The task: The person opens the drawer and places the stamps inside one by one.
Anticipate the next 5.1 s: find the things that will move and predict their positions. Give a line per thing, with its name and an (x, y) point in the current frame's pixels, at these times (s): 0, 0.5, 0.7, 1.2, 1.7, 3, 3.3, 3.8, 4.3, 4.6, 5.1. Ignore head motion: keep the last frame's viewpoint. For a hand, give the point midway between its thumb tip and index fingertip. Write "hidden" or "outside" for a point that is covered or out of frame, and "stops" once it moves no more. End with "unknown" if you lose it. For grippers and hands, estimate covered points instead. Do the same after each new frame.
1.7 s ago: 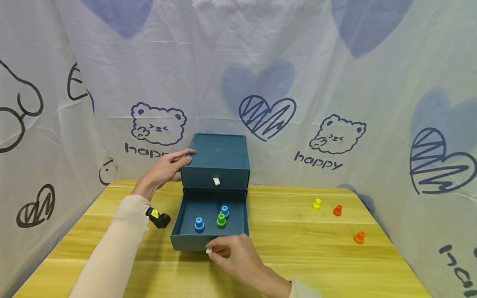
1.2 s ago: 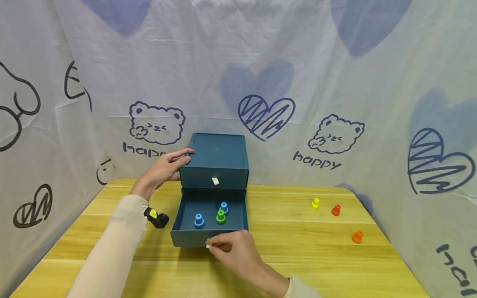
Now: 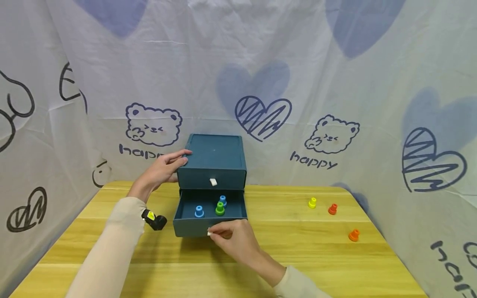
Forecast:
teal middle drawer with white tab: (209, 218) (209, 210) (209, 208) (209, 204) (209, 200) stops
right hand: (209, 229) (209, 219) (209, 216) (209, 207) (211, 201) (211, 200) (215, 203) (245, 203) (274, 203) (291, 200) (305, 200)

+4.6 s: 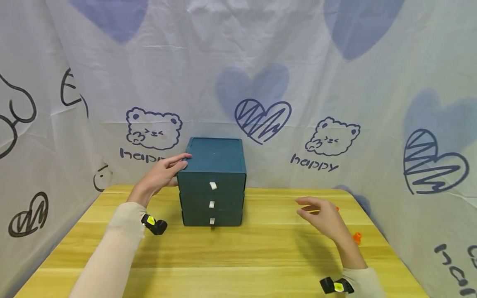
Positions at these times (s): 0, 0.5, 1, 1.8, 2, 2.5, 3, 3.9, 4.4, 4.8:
orange stamp: (358, 238) (358, 238) (358, 238) (358, 238) (358, 238) (358, 238) (357, 238) (348, 234) (330, 231) (312, 230)
right hand: (292, 203) (306, 203) (321, 209) (344, 221) (348, 223) (350, 228) (349, 231) (342, 228) (323, 226) (307, 225)

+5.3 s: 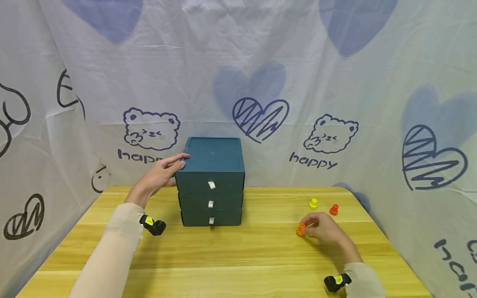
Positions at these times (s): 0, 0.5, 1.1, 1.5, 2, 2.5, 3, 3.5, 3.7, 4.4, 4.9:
teal bottom drawer with white tab: (212, 219) (212, 219) (212, 219) (212, 219) (212, 219) (212, 219) (210, 218) (209, 220) (209, 223) (209, 235) (210, 241)
right hand: (296, 226) (296, 227) (282, 213) (245, 217) (221, 218) (214, 218) (211, 217) (210, 221) (209, 226) (208, 247) (208, 259)

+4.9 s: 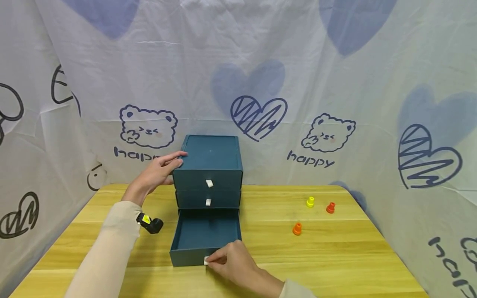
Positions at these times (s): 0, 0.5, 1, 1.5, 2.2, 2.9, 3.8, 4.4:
right hand: (206, 258) (209, 258) (240, 229) (280, 216) (296, 216) (295, 221) (293, 223) (291, 224)

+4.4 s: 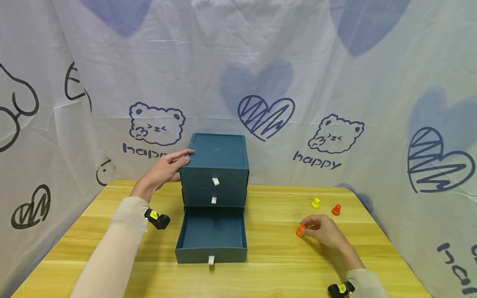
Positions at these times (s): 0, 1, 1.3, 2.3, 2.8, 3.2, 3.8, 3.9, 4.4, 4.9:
orange stamp: (300, 231) (290, 226) (283, 224) (263, 220) (253, 220) (246, 219) (232, 218) (230, 218) (223, 219) (216, 223)
right hand: (296, 224) (286, 219) (279, 217) (261, 215) (252, 215) (244, 214) (231, 213) (229, 213) (222, 214) (214, 217)

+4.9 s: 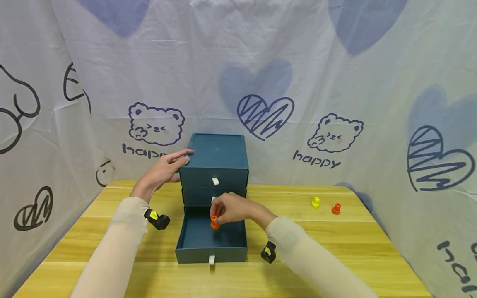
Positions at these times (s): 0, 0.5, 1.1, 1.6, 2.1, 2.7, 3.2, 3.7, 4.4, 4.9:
orange stamp: (215, 223) (206, 226) (196, 229) (198, 236) stops
right hand: (214, 217) (205, 221) (196, 224) (196, 225) (205, 220) (233, 213) (264, 208) (286, 203) (304, 195) (309, 198)

